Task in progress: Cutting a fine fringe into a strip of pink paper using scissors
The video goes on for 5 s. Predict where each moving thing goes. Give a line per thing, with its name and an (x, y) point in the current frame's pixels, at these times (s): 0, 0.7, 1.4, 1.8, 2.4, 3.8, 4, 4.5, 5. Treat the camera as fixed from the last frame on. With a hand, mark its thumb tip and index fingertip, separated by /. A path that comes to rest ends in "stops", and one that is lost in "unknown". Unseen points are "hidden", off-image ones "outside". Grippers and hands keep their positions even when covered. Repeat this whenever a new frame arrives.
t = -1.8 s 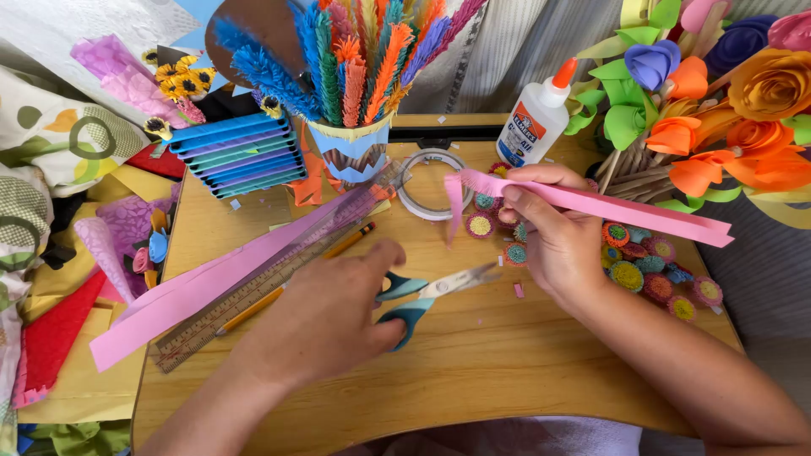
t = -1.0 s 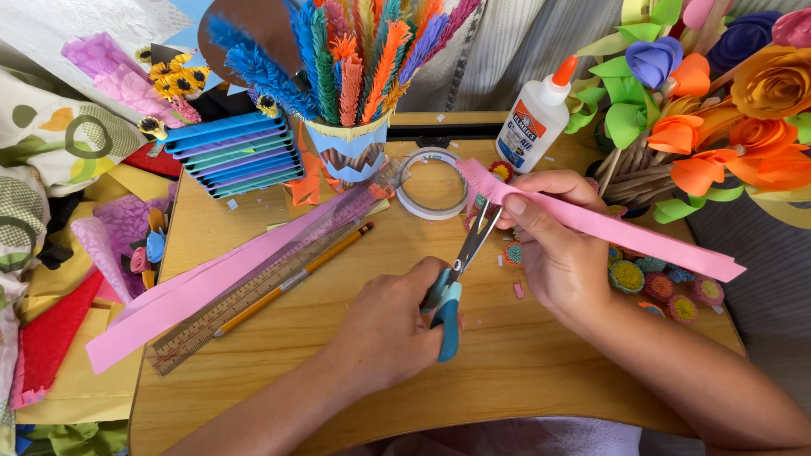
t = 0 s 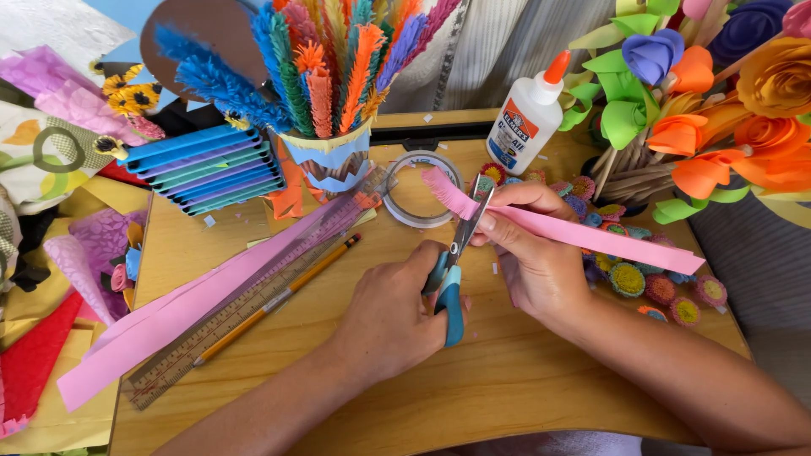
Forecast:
left hand: (465, 305)/(442, 284) (457, 307)/(444, 291) (465, 311)/(439, 295) (448, 302)/(434, 291) (455, 314)/(434, 296) (460, 321)/(437, 301) (449, 314)/(429, 297) (433, 306)/(427, 293) (436, 308)/(427, 292)

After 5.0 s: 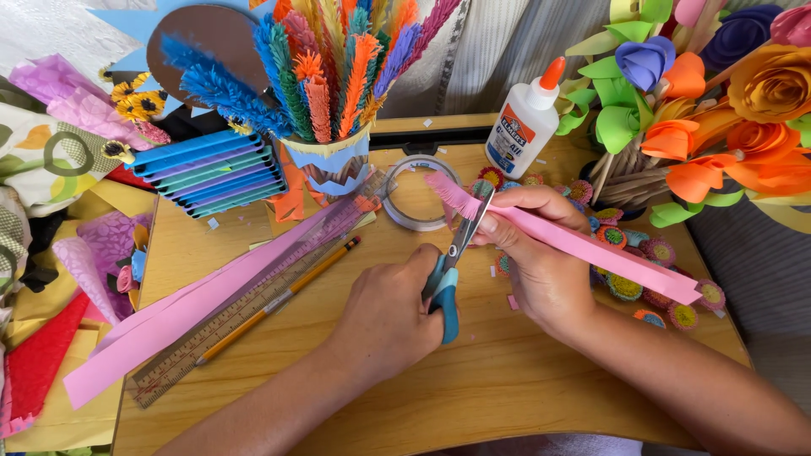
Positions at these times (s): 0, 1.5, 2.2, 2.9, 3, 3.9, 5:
left hand: (434, 309)/(425, 294) (459, 321)/(435, 304) stops

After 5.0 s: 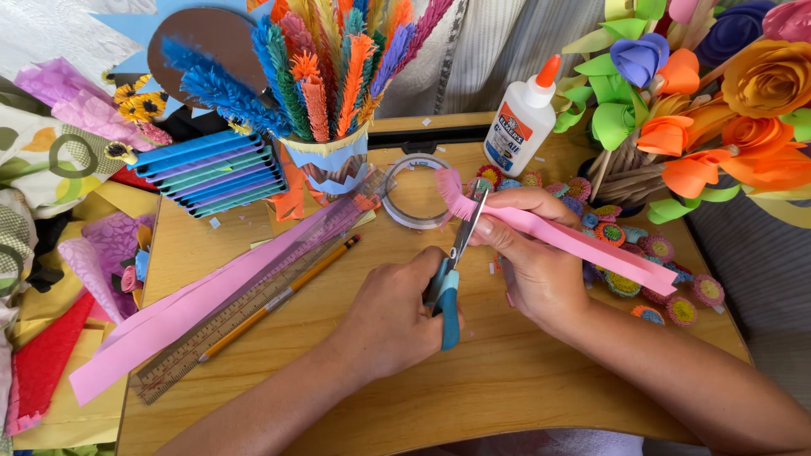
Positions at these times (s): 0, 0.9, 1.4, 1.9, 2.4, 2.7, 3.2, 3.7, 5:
left hand: (459, 321)/(435, 298) (462, 323)/(435, 299) (457, 318)/(434, 300) (445, 311)/(428, 298) (453, 316)/(426, 294) (454, 318)/(431, 300) (446, 310)/(427, 296) (434, 306)/(424, 293) (459, 318)/(423, 292)

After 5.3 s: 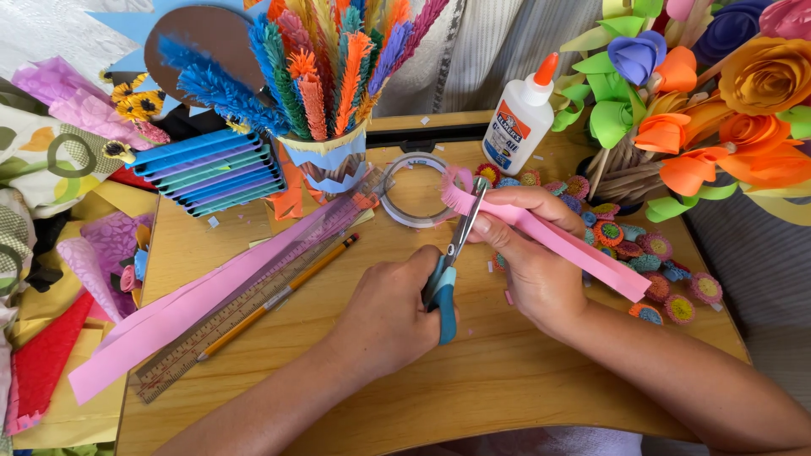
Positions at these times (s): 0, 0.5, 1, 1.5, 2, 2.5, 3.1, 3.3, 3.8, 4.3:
left hand: (465, 324)/(426, 295) (449, 312)/(424, 292) (461, 323)/(426, 291) (433, 302)/(424, 286) (430, 306)/(424, 289) (448, 319)/(430, 295) (464, 323)/(424, 294) (461, 324)/(428, 293) (451, 320)/(429, 298) (462, 324)/(425, 298)

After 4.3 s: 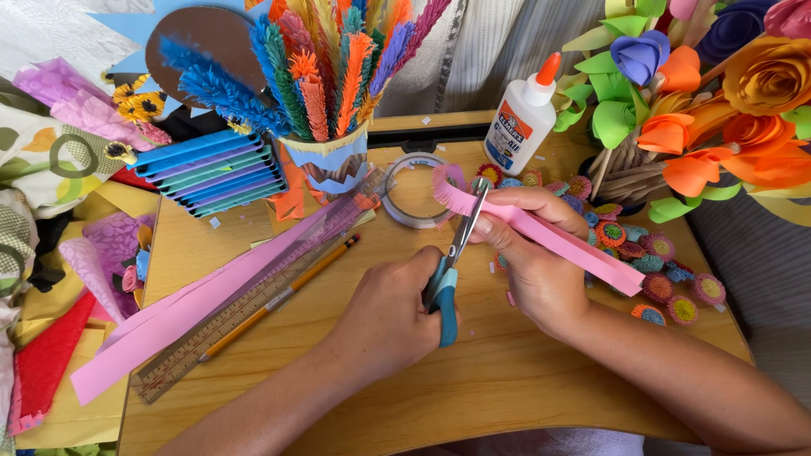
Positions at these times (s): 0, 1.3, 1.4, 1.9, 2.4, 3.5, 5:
left hand: (464, 325)/(427, 299) (446, 312)/(424, 299) (459, 318)/(422, 294) (460, 320)/(425, 292) (451, 319)/(427, 296) (466, 325)/(426, 297) (457, 323)/(433, 303)

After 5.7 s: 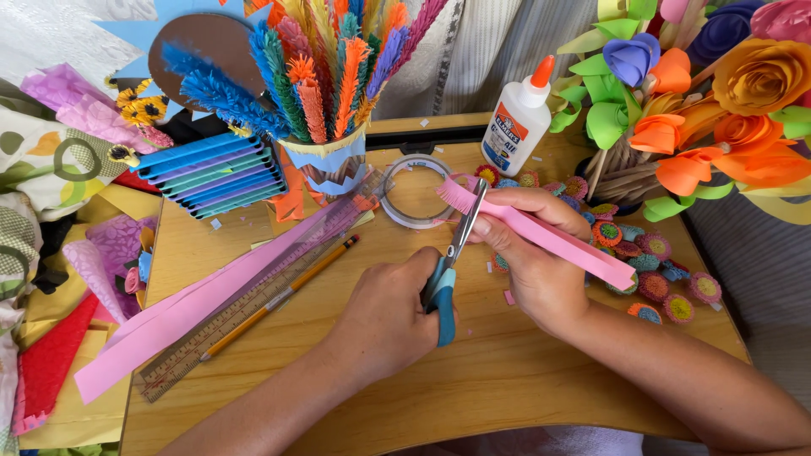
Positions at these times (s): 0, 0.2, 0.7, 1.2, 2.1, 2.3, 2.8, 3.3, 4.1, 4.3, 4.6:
teal-handled scissors: (447, 265) (448, 268) (448, 268) (449, 268) (449, 269) (444, 262) (403, 321) (408, 326) (438, 283) (441, 282) (444, 277)
fringed pink paper strip: (516, 220) (515, 222) (513, 221) (512, 220) (511, 219) (511, 211) (527, 188) (530, 198) (520, 223) (520, 226) (513, 235)
left hand: (448, 314)/(424, 297) (454, 320)/(431, 298) (459, 321)/(433, 305) (458, 323)/(431, 305) (460, 323)/(432, 307) (454, 307)/(424, 300) (355, 338)/(358, 325) (366, 348)/(381, 308) (429, 328)/(425, 295) (460, 324)/(429, 291) (451, 315)/(433, 285)
right hand: (477, 222)/(486, 202) (476, 225)/(485, 206) (475, 225)/(484, 207) (475, 225)/(483, 205) (477, 224)/(482, 203) (480, 214)/(486, 197) (494, 188)/(501, 167) (495, 201)/(495, 184) (488, 221)/(494, 209) (484, 227)/(491, 215) (474, 238)/(484, 221)

